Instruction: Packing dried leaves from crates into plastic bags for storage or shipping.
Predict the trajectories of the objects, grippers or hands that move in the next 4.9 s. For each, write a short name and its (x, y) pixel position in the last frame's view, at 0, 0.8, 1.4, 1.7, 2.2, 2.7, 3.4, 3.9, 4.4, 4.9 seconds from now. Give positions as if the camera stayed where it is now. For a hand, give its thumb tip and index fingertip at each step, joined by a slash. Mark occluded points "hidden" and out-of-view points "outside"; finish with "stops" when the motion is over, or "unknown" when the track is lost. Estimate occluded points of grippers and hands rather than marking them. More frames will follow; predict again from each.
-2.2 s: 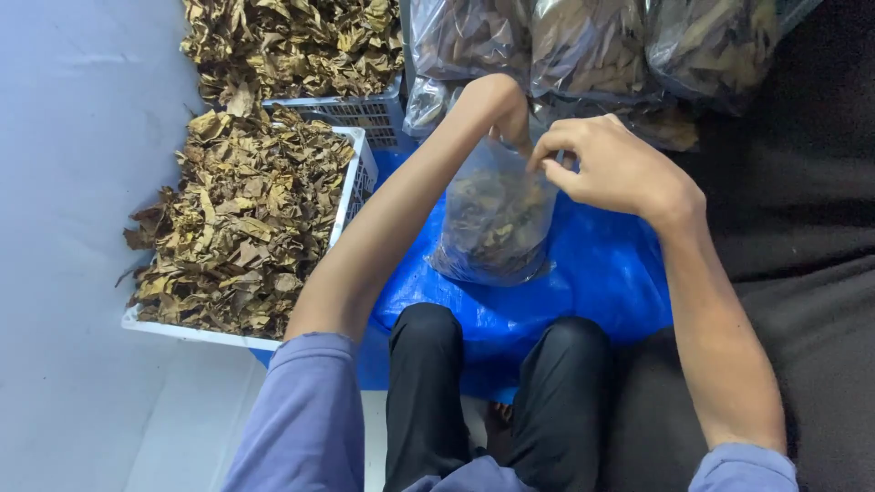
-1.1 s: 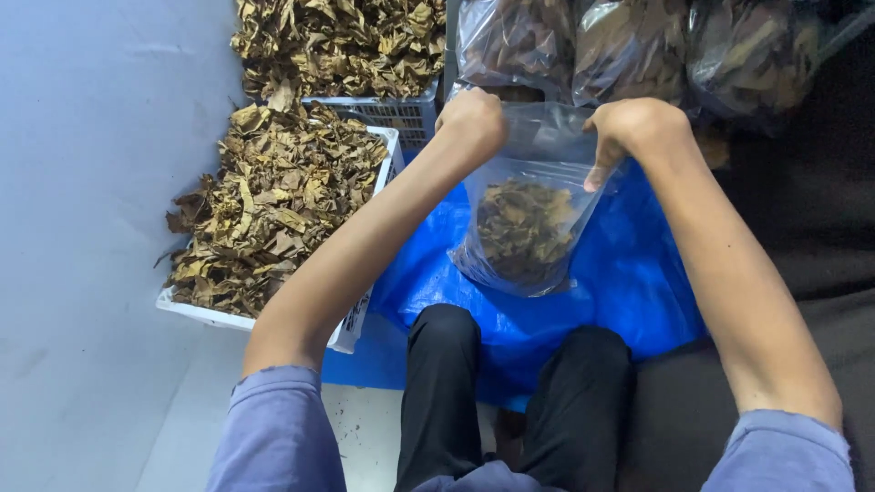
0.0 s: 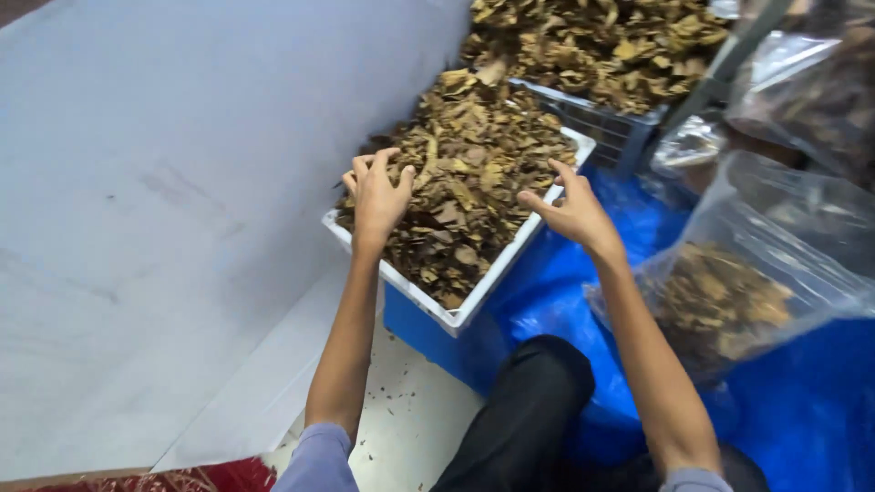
handful of dried leaves: hidden (483, 143) (480, 122) (535, 121) (852, 120) (863, 180) hidden hidden hidden hidden
left hand: (411, 170)/(399, 153) (465, 134)/(469, 126) (445, 103)/(466, 90) (504, 119)/(522, 110) (801, 118)/(806, 127) outside (810, 144)/(837, 137) (463, 211)/(462, 193) (441, 148)/(436, 125) (435, 138)/(427, 127)
right hand: (521, 195)/(549, 163) (505, 153)/(499, 127) (479, 122)/(492, 98) (520, 142)/(553, 115) (874, 124)/outside outside outside/(874, 181) (504, 217)/(518, 197) (448, 149)/(473, 126) (453, 145)/(450, 130)

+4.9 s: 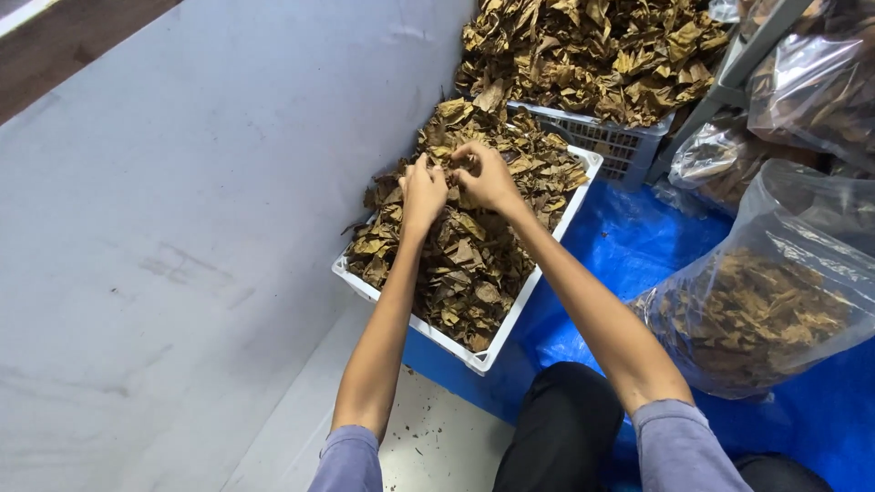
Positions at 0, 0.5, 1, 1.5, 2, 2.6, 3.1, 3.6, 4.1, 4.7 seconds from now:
handful of dried leaves: (451, 175) (466, 151) (481, 153) (602, 143) outside outside hidden hidden hidden hidden
left hand: (437, 168)/(427, 156) (431, 139)/(436, 130) (442, 120)/(449, 122) (573, 125)/(589, 131) outside outside (671, 235)/(709, 220) (439, 272)/(431, 252) (433, 270)/(415, 246) (428, 258)/(416, 238)
right hand: (456, 175)/(451, 160) (480, 146)/(485, 129) (498, 140)/(498, 129) (630, 144)/(631, 140) outside outside outside (521, 280)/(543, 229) (494, 274)/(505, 199) (519, 222)/(513, 206)

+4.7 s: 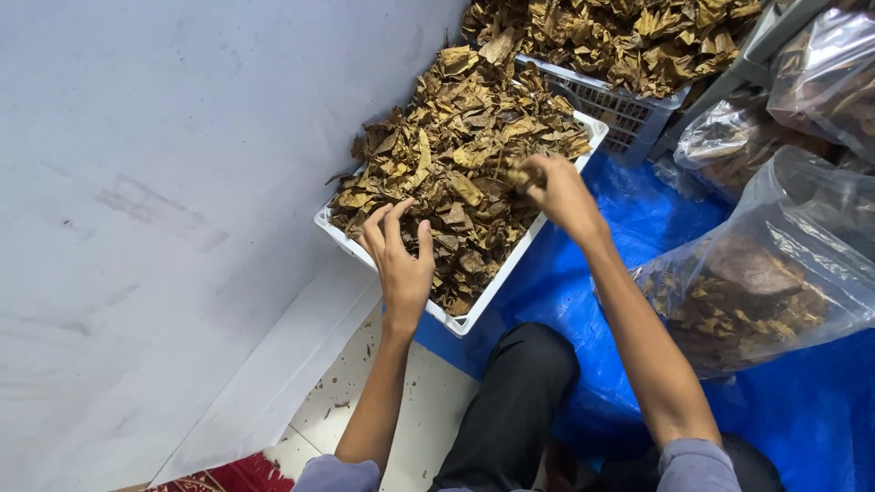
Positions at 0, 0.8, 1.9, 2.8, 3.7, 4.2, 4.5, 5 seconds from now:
clear plastic bag of dried leaves: (755, 276) (755, 276) (755, 276) (765, 301) (700, 335) (696, 342) (700, 357) (777, 395)
handful of dried leaves: (520, 178) (498, 133) outside hidden hidden hidden hidden hidden
left hand: (425, 222)/(413, 198) (436, 114)/(467, 99) outside (849, 296)/(831, 281) (678, 331)/(707, 316) (764, 377)/(763, 325) (744, 392)/(776, 374) outside
right hand: (523, 190)/(519, 172) (502, 140)/(506, 113) outside outside outside outside outside outside

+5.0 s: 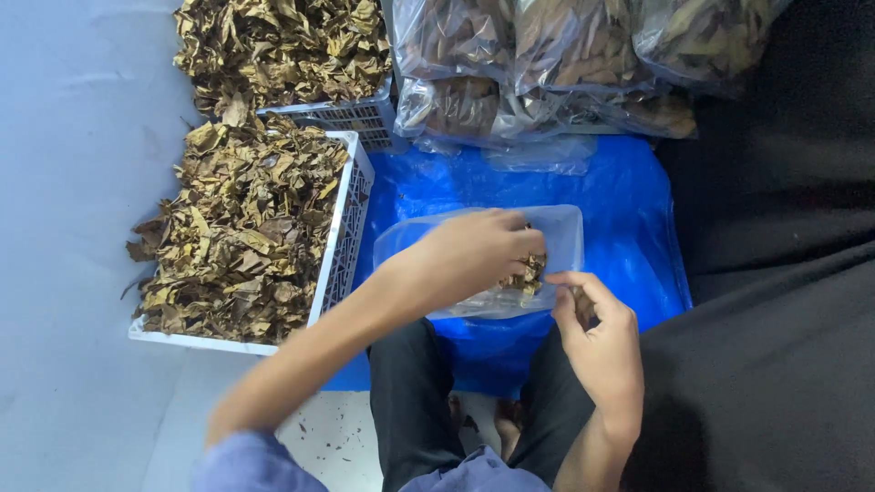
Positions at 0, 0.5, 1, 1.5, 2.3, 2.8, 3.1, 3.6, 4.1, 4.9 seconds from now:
clear plastic bag of dried leaves: (503, 268) (476, 271) (485, 256) (496, 254) (484, 258) (490, 264) (489, 275) (493, 274) (487, 275) (478, 278)
left hand: (519, 272)/(529, 252) (405, 238)/(413, 230) (420, 237)/(438, 226) (398, 230)/(426, 224) (395, 232)/(424, 223) (400, 232)/(428, 221) (399, 237)/(430, 229) (400, 238)/(430, 230) (408, 239)/(436, 229) (409, 237)/(433, 234)
right hand: (557, 298)/(548, 280) (520, 292)/(514, 264) (468, 293)/(456, 280) (468, 296)/(453, 266) (494, 298)/(446, 246) (496, 292)/(453, 244) (485, 295)/(447, 246) (498, 310)/(447, 261) (483, 290)/(452, 262) (518, 292)/(564, 249)

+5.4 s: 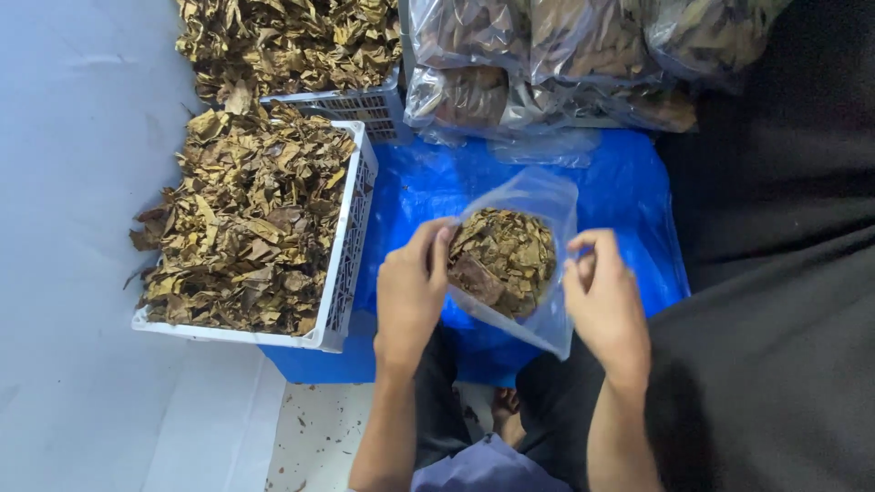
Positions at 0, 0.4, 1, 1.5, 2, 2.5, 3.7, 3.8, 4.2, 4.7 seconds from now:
clear plastic bag of dried leaves: (510, 262) (493, 250) (481, 254) (497, 222) (511, 201) (501, 197) stops
left hand: (445, 236)/(457, 227) (500, 270)/(501, 273) (504, 283)/(524, 278) (498, 243)/(491, 239) (477, 126)/(432, 131) (411, 122)/(409, 118) (178, 282)/(167, 269) (197, 267)/(189, 256) (195, 253)/(188, 244) (193, 235)/(200, 223)
right hand: (571, 268)/(576, 255) (554, 242)/(558, 223) (551, 239)/(548, 229) (578, 179)/(578, 161) (598, 130)/(605, 110) (609, 115)/(613, 94) (267, 291)/(253, 210) (274, 278)/(251, 218) (250, 231)/(241, 188) (261, 203)/(271, 192)

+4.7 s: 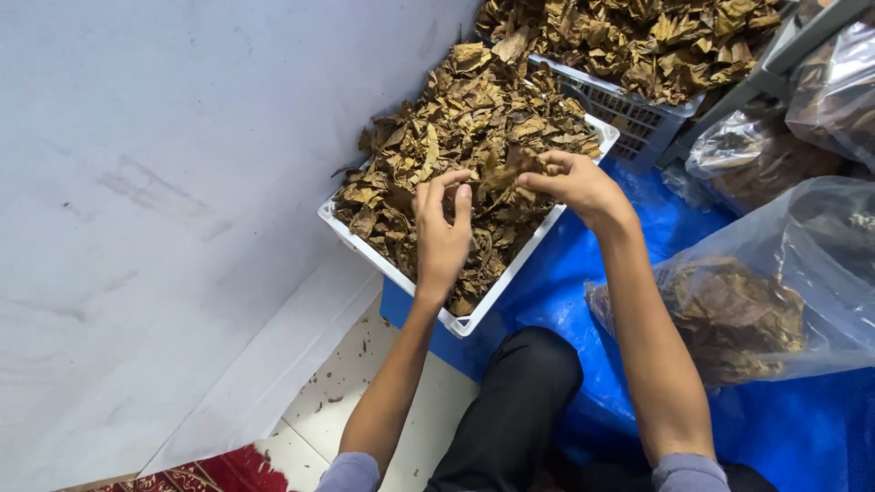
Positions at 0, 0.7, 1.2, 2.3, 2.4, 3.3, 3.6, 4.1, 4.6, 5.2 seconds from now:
handful of dried leaves: (503, 171) (536, 169) outside (849, 261) (845, 260) hidden hidden hidden hidden hidden
handful of dried leaves: hidden hidden hidden hidden hidden hidden hidden (438, 169) (475, 148) (534, 104)
left hand: (465, 187)/(470, 174) (483, 162)/(514, 125) outside (836, 255)/(818, 236) (827, 258)/(822, 241) (476, 202)/(474, 178) (418, 195)/(399, 167) (424, 175)/(426, 154) (428, 166)/(430, 144) (427, 159)/(438, 140)
right hand: (520, 178)/(528, 168) (543, 172)/(541, 159) outside (854, 285)/(855, 256) (835, 281)/(840, 257) (630, 238)/(629, 206) (477, 188)/(512, 148) (432, 174)/(441, 150) (473, 153)/(484, 111) (519, 103)/(532, 76)

